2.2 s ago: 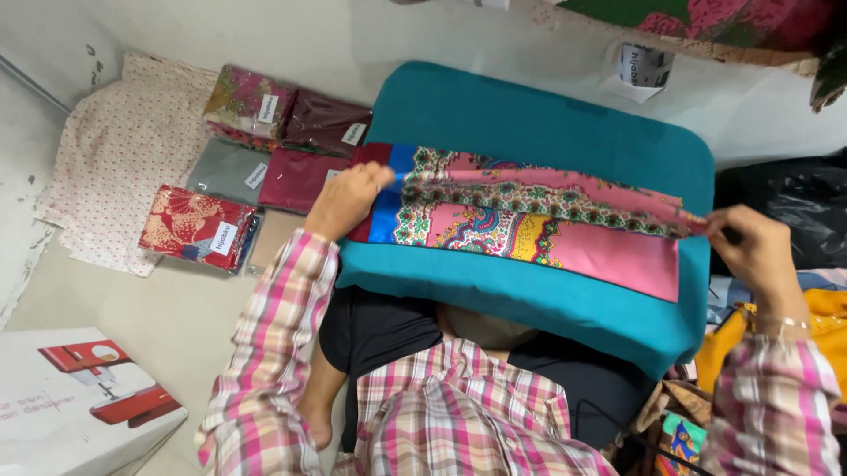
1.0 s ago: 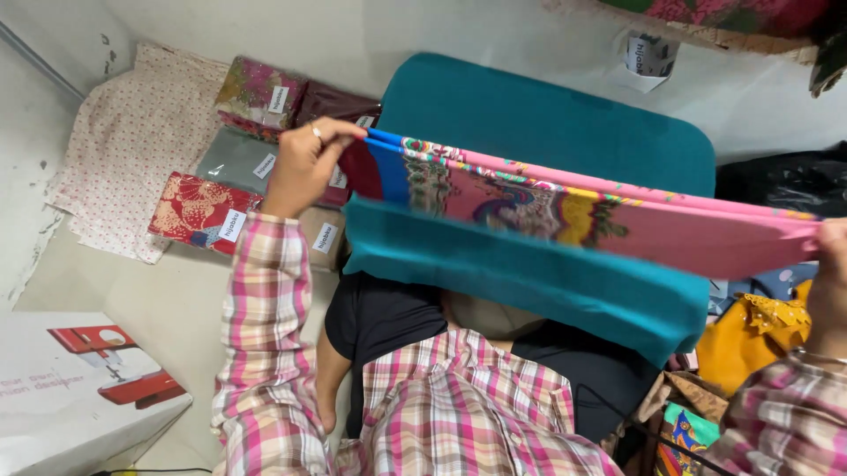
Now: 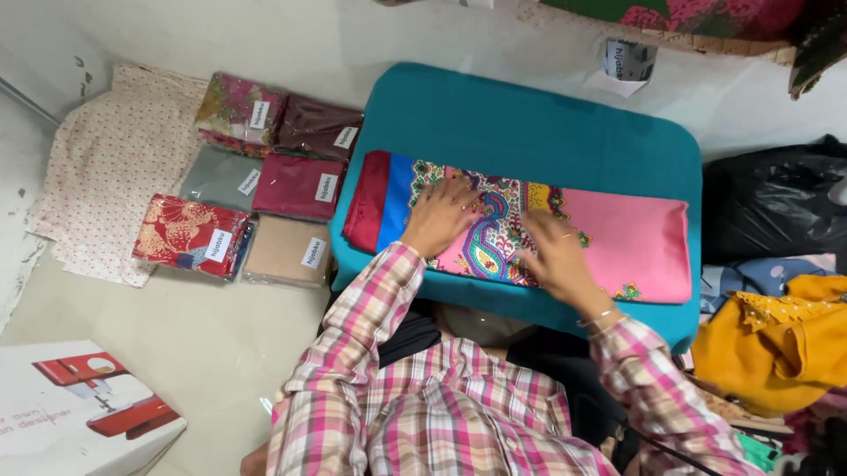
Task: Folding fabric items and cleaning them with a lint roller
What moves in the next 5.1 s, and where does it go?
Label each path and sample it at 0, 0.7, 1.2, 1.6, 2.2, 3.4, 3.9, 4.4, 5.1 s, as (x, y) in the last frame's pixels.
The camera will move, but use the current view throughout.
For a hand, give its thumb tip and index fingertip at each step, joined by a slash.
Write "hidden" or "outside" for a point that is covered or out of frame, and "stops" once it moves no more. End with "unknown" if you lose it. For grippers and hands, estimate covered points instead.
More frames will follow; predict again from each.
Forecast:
pink paisley scarf: (519, 230) (512, 228) (459, 222) (442, 211) (437, 211) (499, 204) stops
left hand: (475, 211)/(471, 189) (503, 248)/(502, 209) (430, 193)/(446, 189) (385, 187)/(384, 176) (374, 202)/(351, 181) (451, 152)/(432, 135) (491, 214)/(464, 176) (467, 214)/(435, 171) (471, 234)/(432, 176)
right hand: (525, 247)/(529, 214) (651, 260)/(665, 258) (511, 266)/(497, 213) (545, 255)/(541, 221) (464, 230)/(467, 190) (586, 196)/(584, 188) unknown

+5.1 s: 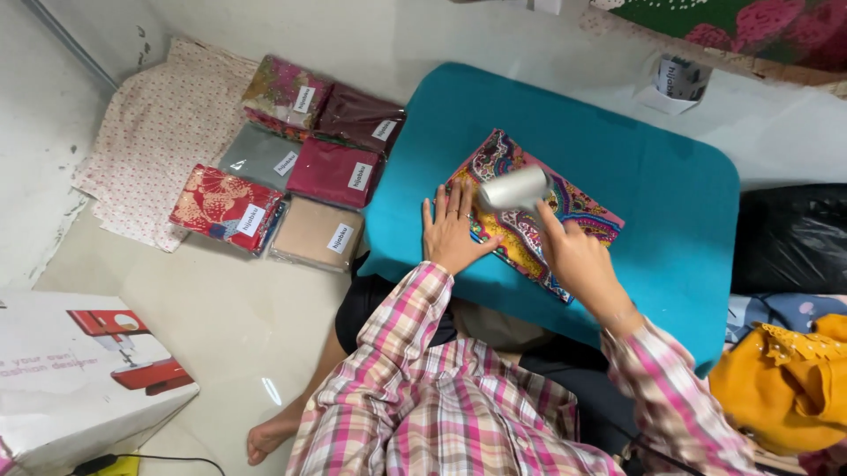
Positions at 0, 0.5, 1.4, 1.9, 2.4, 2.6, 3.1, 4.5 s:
pink paisley scarf: (532, 222) (527, 219) (528, 215) (529, 217) (533, 216) (553, 223) (518, 230) (516, 224)
white lint roller: (516, 192) (518, 157) (600, 265) (691, 220) (699, 222) (699, 222) (687, 224) (548, 197)
left hand: (500, 243)/(467, 182) (502, 248)/(471, 188) (502, 249)/(469, 189) (473, 239)/(482, 220) (460, 200)/(471, 192) (456, 157)/(485, 144) (456, 208)/(443, 188) (492, 204)/(489, 174)
right hand: (546, 236)/(541, 204) (539, 199)/(539, 172) (617, 324)/(626, 289) (664, 276)/(686, 245) (611, 258)/(605, 246) (653, 243)/(642, 238) (670, 278)/(714, 254) (559, 249)/(565, 220)

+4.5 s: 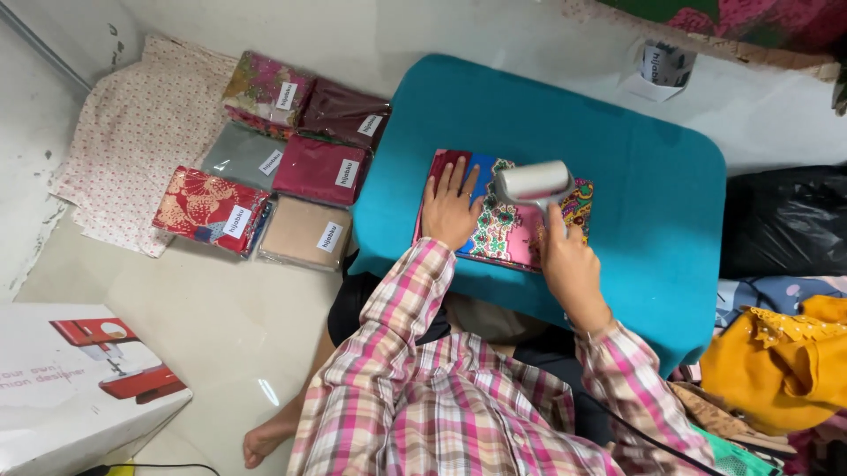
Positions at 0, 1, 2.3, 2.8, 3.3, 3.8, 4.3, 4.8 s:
pink paisley scarf: (506, 214) (506, 213) (511, 217) (508, 213) (508, 211) (506, 213) (472, 190) (468, 197)
white lint roller: (536, 186) (558, 264) hidden hidden hidden hidden hidden hidden
left hand: (481, 195)/(477, 165) (487, 199)/(475, 166) (501, 218)/(483, 171) (567, 273)/(576, 226) (568, 271)/(574, 225) (562, 264)/(558, 218) (448, 175)/(466, 171) (445, 211)/(428, 190)
right hand: (549, 238)/(554, 209) (582, 318)/(579, 283) unknown

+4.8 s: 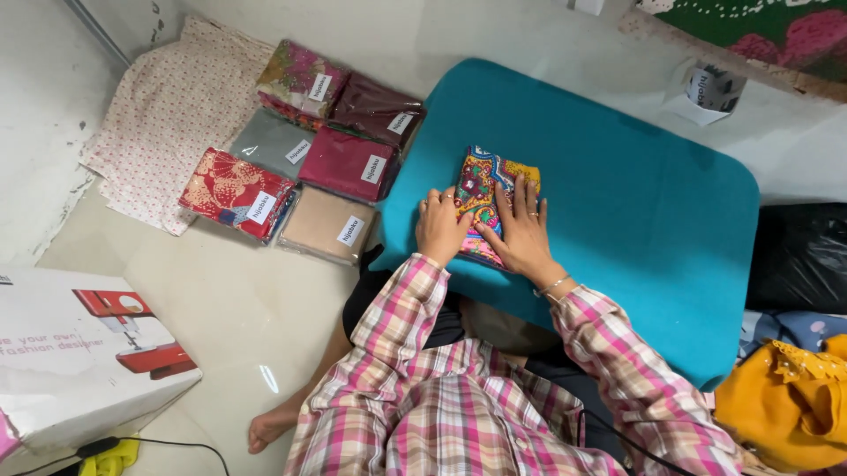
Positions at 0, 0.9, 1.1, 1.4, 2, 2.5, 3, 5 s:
pink paisley scarf: (496, 205) (500, 209) (506, 216) (543, 235) (622, 231) (607, 257) (603, 251) (599, 256)
left hand: (470, 217)/(455, 194) (479, 195)/(458, 191) (510, 202)/(496, 186) (538, 240)/(535, 199) (580, 229)/(590, 226) (604, 253)/(610, 221) (592, 288)/(597, 217) outside
right hand: (479, 225)/(500, 182) (524, 180)/(535, 172) (522, 199)/(527, 143) (563, 234)/(572, 210) (660, 272)/(661, 266) (663, 247)/(674, 229) (601, 242)/(615, 214) (585, 254)/(609, 223)

